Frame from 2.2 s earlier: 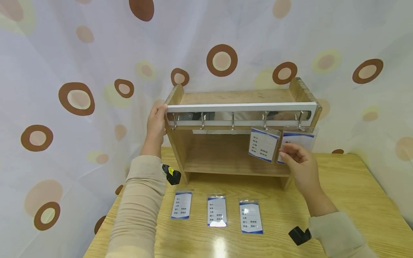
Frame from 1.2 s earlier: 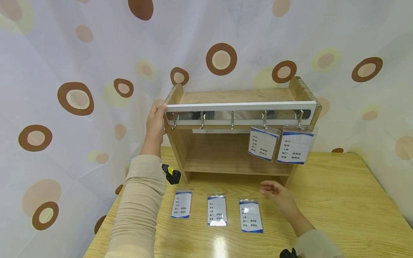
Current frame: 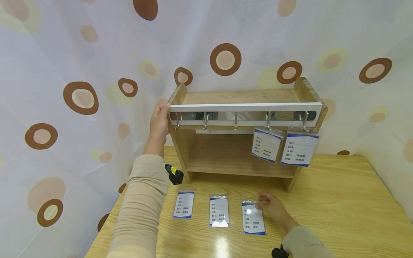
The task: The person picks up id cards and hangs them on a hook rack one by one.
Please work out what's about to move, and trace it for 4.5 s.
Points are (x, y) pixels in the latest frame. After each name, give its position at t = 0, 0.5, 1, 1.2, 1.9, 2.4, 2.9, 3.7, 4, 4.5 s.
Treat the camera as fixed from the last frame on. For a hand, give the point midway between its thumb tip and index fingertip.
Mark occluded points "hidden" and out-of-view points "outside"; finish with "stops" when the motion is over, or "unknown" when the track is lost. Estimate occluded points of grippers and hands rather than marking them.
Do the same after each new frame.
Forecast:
blue and white ID card in clear sleeve: (253, 218) (253, 217) (253, 217) (253, 219) (256, 217) (257, 218) (254, 215) (239, 195) (236, 185) (233, 167)
right hand: (259, 196) (258, 200) (258, 203) (257, 204) (263, 202) (266, 199) (261, 194) (248, 174) (246, 164) (243, 149)

